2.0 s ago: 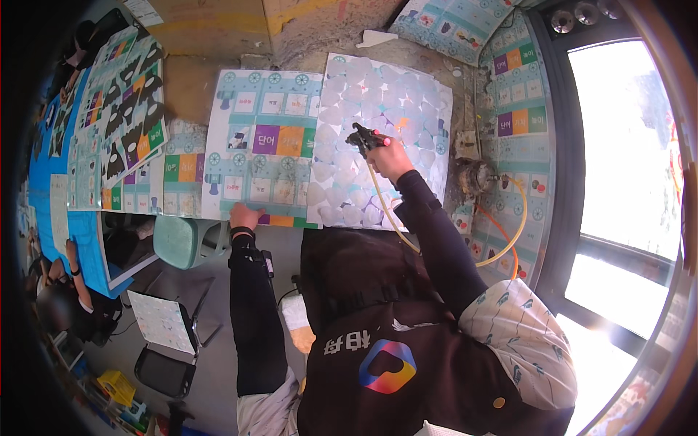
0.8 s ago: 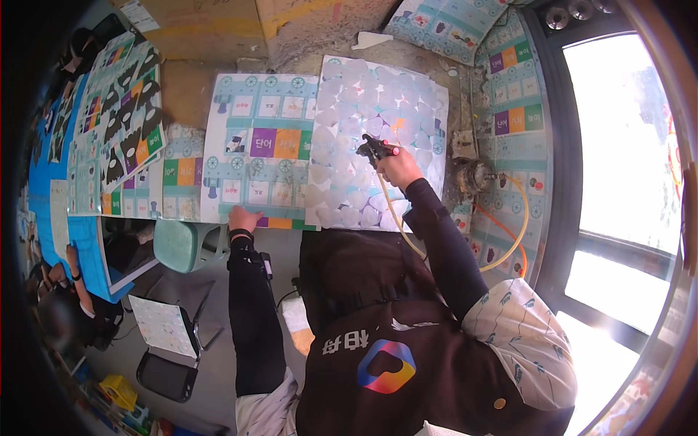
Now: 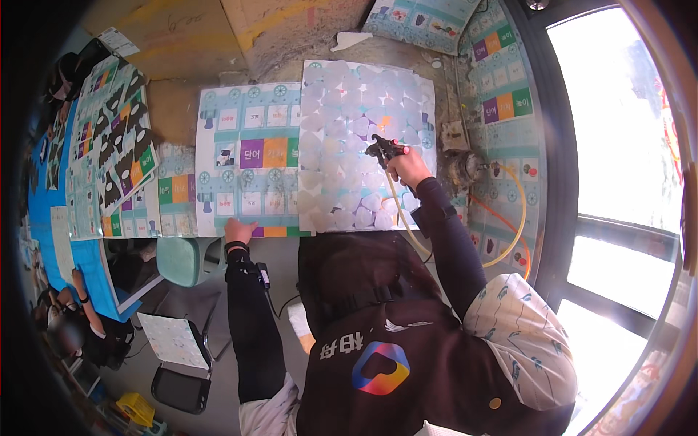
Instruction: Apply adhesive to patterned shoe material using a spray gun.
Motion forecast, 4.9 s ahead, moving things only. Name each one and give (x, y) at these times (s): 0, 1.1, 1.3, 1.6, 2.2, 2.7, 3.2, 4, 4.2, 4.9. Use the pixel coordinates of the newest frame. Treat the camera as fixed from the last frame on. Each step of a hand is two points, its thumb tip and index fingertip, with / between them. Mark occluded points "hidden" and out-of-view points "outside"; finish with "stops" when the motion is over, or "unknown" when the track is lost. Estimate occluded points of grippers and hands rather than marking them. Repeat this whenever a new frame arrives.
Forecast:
black spray gun with hoses: (385, 149) (368, 133) (369, 133) (367, 125) (363, 114) (347, 119) (343, 106) (340, 92) (347, 91) (346, 70)
right hand: (391, 166)/(390, 164) (372, 147)/(373, 150) (374, 147)/(376, 149) (370, 140)/(371, 140) (364, 130)/(368, 131) (350, 136)/(353, 135) (345, 122)/(348, 122) (346, 105)/(349, 109) (349, 105)/(352, 110) (346, 85)/(348, 90)

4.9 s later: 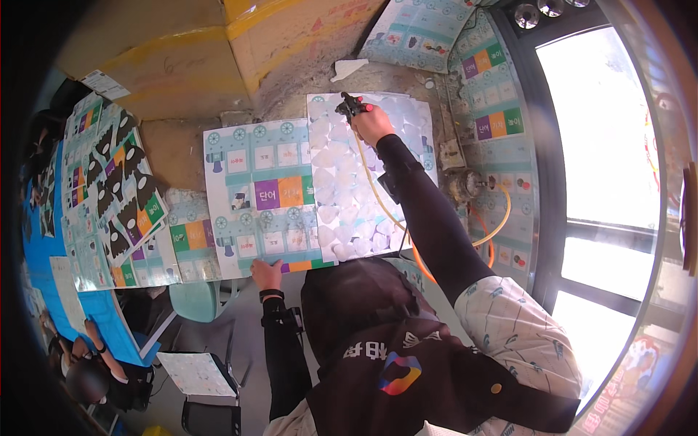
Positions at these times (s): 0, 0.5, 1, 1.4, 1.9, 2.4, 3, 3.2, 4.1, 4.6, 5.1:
black spray gun with hoses: (351, 107) (371, 110) (374, 103) (378, 102) (387, 110) (387, 128) (388, 137) (384, 144) (370, 131) (393, 153) (396, 160)
left hand: (281, 262)/(261, 263) (283, 262)/(265, 264) (270, 265)/(263, 269) (277, 290)/(273, 293) (301, 318)/(301, 321) (291, 301)/(293, 303) (298, 311)/(297, 310) (296, 304)/(296, 306) (299, 306)/(299, 308) (296, 305)/(296, 301) (290, 305)/(289, 298)
right hand: (353, 122)/(355, 126) (370, 125)/(372, 129) (374, 118)/(375, 124) (381, 115)/(382, 121) (390, 123)/(391, 129) (393, 141)/(395, 145) (392, 149)/(395, 155) (388, 156)/(392, 161) (377, 146)/(378, 147) (399, 166)/(401, 170) (402, 172)/(403, 176)

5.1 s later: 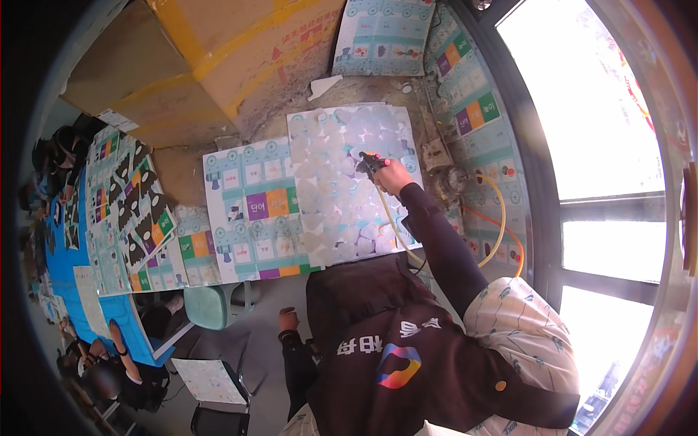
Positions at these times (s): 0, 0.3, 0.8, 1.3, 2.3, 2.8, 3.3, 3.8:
black spray gun with hoses: (371, 163) (384, 160) (388, 168) (401, 164) (365, 150) (375, 163) (385, 157) (345, 138)
left hand: (293, 313)/(293, 307) (295, 313)/(294, 306) (292, 306)/(294, 301) (300, 301)/(298, 300) (409, 389)/(408, 387) outside outside outside
right hand: (377, 175)/(380, 179) (387, 175)/(390, 179) (393, 180)/(394, 183) (408, 177)/(403, 176) (379, 157)/(364, 153) (386, 175)/(373, 168) (393, 170)/(383, 167) (344, 150)/(332, 150)

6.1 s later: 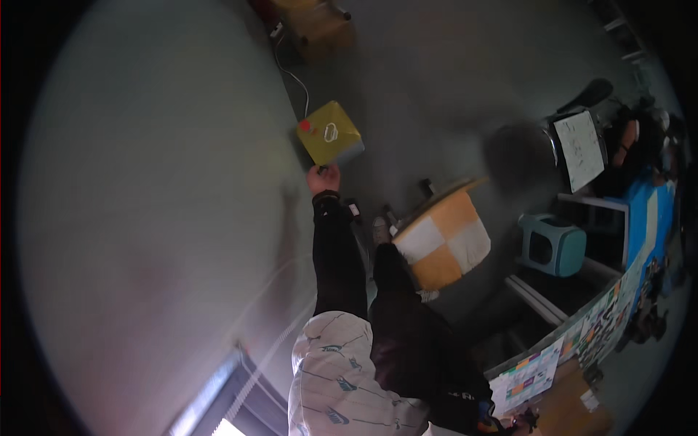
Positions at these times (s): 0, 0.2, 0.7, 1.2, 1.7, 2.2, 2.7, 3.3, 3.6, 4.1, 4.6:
black spray gun with hoses: (526, 420) (531, 424) (545, 419) (525, 402) (511, 427) outside outside outside outside stops
left hand: (315, 165)/(323, 163) (327, 153)/(332, 151) (318, 152)/(322, 149) (513, 164)/(514, 127) unknown
right hand: (525, 402)/(525, 395) (531, 399)/(533, 389) (529, 403)/(533, 387) (513, 406)/(518, 402) (501, 429)/(509, 424) outside outside outside outside stops

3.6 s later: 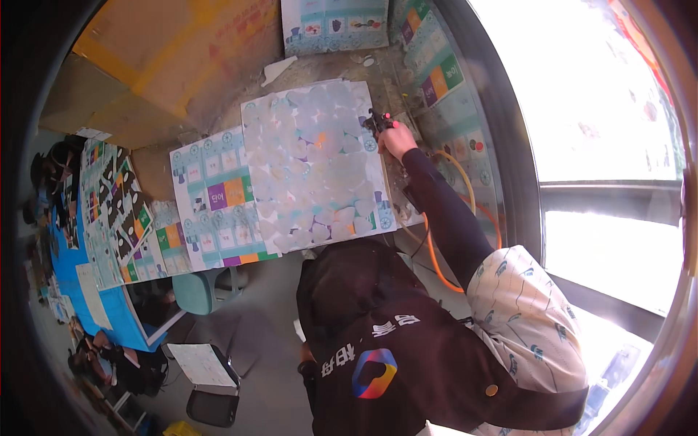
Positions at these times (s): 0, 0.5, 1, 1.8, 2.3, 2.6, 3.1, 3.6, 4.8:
black spray gun with hoses: (378, 122) (383, 121) (378, 131) (380, 137) (358, 140) (356, 137) (361, 129) (367, 125) (338, 123)
left hand: (314, 338)/(316, 337) (285, 311)/(290, 310) (292, 316)/(292, 313) (285, 308)/(287, 305) (289, 309)/(290, 307) stops
right hand: (383, 141)/(381, 144) (387, 136)/(388, 143) (385, 143)/(388, 150) (386, 150)/(389, 155) (368, 154)/(371, 160) (366, 151)/(371, 157) (368, 142)/(372, 149) (372, 140)/(375, 146) (345, 138)/(350, 141)

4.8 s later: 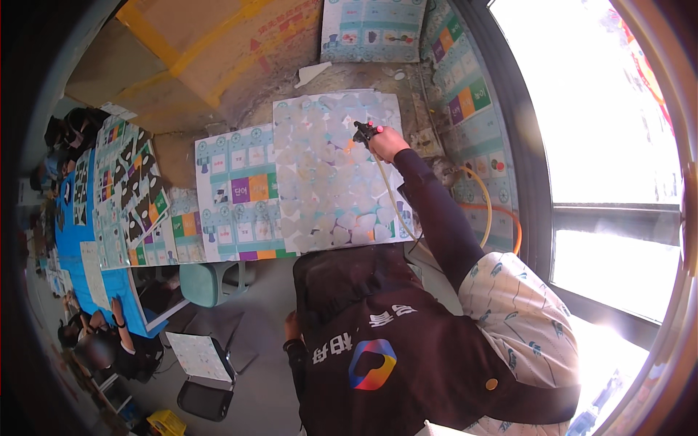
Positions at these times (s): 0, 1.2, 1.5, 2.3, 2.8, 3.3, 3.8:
black spray gun with hoses: (365, 132) (354, 122) (358, 110) (355, 88) (351, 85) (353, 88) (377, 85)
right hand: (371, 147)/(376, 151) (361, 133)/(364, 139) (361, 123)/(364, 127) (355, 103)/(352, 107) (351, 99)/(351, 103) (354, 100)/(355, 106) (371, 100)/(370, 101)

